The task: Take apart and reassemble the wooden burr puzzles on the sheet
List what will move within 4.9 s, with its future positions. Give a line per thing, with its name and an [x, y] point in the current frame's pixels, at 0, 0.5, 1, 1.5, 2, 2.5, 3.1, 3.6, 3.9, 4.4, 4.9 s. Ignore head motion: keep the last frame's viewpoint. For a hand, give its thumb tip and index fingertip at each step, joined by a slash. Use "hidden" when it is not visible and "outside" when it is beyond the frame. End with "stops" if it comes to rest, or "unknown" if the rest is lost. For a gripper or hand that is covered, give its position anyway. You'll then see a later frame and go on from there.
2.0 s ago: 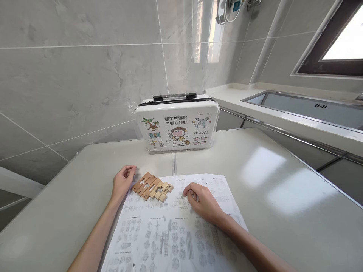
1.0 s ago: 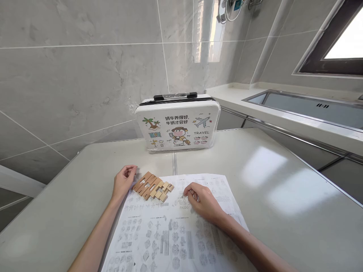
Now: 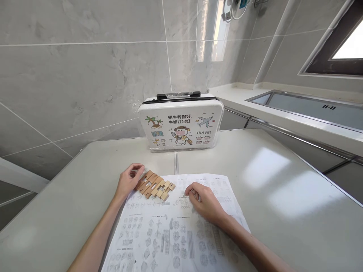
dark wooden cross burr puzzle: [149, 183] [149, 183] [149, 183] [151, 181] [146, 181] [144, 182] [143, 181] [206, 195] [207, 184] [190, 178] [192, 178]
left hand: [144, 168]/[144, 168] [158, 180]/[159, 171] [155, 182]/[154, 166] [151, 185]/[147, 174] [143, 184]/[140, 179] [141, 184]/[136, 183] [142, 183]/[136, 183] [199, 188]/[194, 191] [199, 175]/[203, 182] [173, 168]/[175, 173] [176, 170]/[181, 175]
right hand: [193, 194]/[187, 197] [193, 193]/[187, 197] [193, 194]/[187, 196] [193, 193]/[187, 197] [193, 193]/[187, 197] [192, 193]/[187, 197] [192, 193]/[188, 197] [196, 175]/[196, 184] [200, 171]/[199, 178] [199, 171]/[202, 180] [200, 170]/[197, 178]

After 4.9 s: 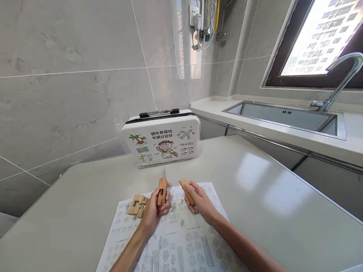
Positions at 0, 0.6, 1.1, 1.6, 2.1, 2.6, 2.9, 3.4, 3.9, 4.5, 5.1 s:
dark wooden cross burr puzzle: [174, 193] [177, 193] [181, 198] [180, 194] [177, 195] [176, 195] [174, 196] [174, 197] [174, 197] [175, 204] [188, 198]
left hand: [163, 186]/[169, 191] [176, 195]/[178, 194] [177, 196]/[179, 204] [178, 199]/[178, 205] [175, 197]/[171, 207] [175, 198]/[170, 208] [176, 198]/[174, 206] [177, 198]/[177, 205] [177, 199]/[177, 204] [184, 205]/[181, 213] [183, 204]/[181, 211]
right hand: [185, 183]/[184, 191] [188, 182]/[179, 179] [183, 186]/[180, 185] [185, 185]/[181, 183] [185, 188]/[181, 176] [184, 188]/[178, 178] [179, 196]/[173, 181] [180, 195]/[174, 181] [180, 194]/[177, 178] [177, 203]/[176, 202] unknown

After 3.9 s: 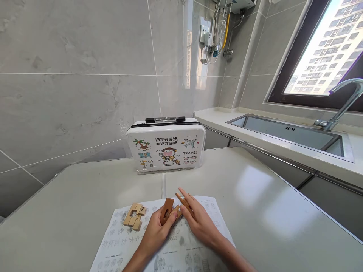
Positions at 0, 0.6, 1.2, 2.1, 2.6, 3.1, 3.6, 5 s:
dark wooden cross burr puzzle: [176, 209] [177, 217] [191, 211] [192, 213] [194, 217] [193, 222] [189, 219] [203, 192]
left hand: [179, 211]/[178, 217] [186, 218]/[183, 228] [185, 217]/[182, 225] [182, 215]/[183, 221] [183, 217]/[184, 222] [184, 218]/[185, 223] [179, 213]/[182, 211] [176, 217]/[157, 228]
right hand: [183, 206]/[180, 188] [179, 216]/[177, 214] unknown

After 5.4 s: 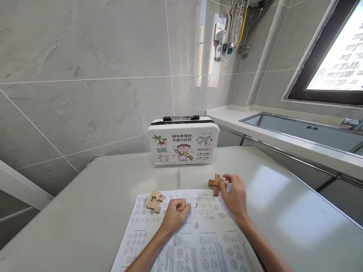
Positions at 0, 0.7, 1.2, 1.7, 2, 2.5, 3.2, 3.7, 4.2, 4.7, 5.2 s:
light wooden burr puzzle: [155, 201] [155, 201] [157, 201] [157, 201] [159, 201] [188, 216] [184, 217] [181, 212] [184, 208] [187, 205] [189, 206]
left hand: [190, 206]/[177, 210] [189, 214]/[179, 222] [162, 211]/[159, 192] [166, 207]/[167, 193] [169, 208]/[165, 195] [201, 234]/[196, 211] [189, 238]/[187, 207] [184, 222]/[178, 198] [187, 214]/[180, 192] [190, 213]/[182, 190] [193, 214]/[184, 192]
right hand: [222, 179]/[222, 180] [197, 204]/[202, 212] [197, 204]/[203, 212] [197, 203]/[203, 211] [197, 203]/[203, 211] [197, 203]/[202, 211] [195, 204]/[196, 206] [189, 236]/[192, 212] [191, 218]/[192, 200] [193, 209]/[195, 192] [192, 216]/[192, 199]

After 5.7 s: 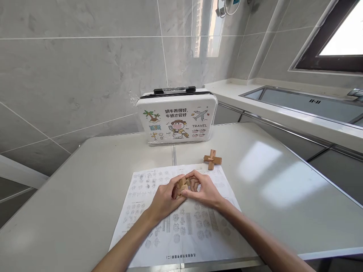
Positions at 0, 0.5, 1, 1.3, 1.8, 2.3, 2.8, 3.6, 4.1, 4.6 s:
light wooden burr puzzle: [181, 187] [185, 188] [182, 184] [179, 180] [174, 177] [175, 174] [179, 179] [180, 182] [182, 183] [185, 173]
left hand: [186, 193]/[184, 176] [192, 197]/[190, 179] [191, 197]/[184, 175] [187, 189]/[178, 169] [181, 180]/[171, 165] [182, 181]/[174, 166] [188, 188]/[179, 169] [190, 193]/[183, 172] [191, 197]/[185, 174] [184, 182]/[176, 166]
right hand: [181, 192]/[185, 182] [182, 188]/[189, 188] [187, 177]/[186, 181] [187, 176]/[184, 176] [182, 201]/[182, 184] [185, 182]/[186, 180] [188, 181]/[186, 177] [188, 181]/[184, 177] [187, 177]/[194, 190] [190, 172]/[194, 186]

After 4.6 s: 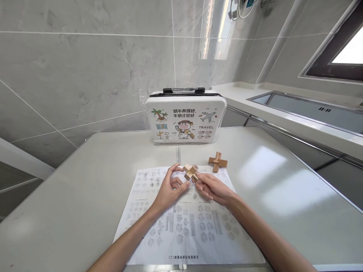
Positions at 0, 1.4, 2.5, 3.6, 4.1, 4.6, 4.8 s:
light wooden burr puzzle: [191, 173] [202, 164] stops
left hand: [189, 182]/[182, 166] [188, 179]/[188, 182] stops
right hand: [196, 172]/[200, 186] [195, 174]/[193, 179] stops

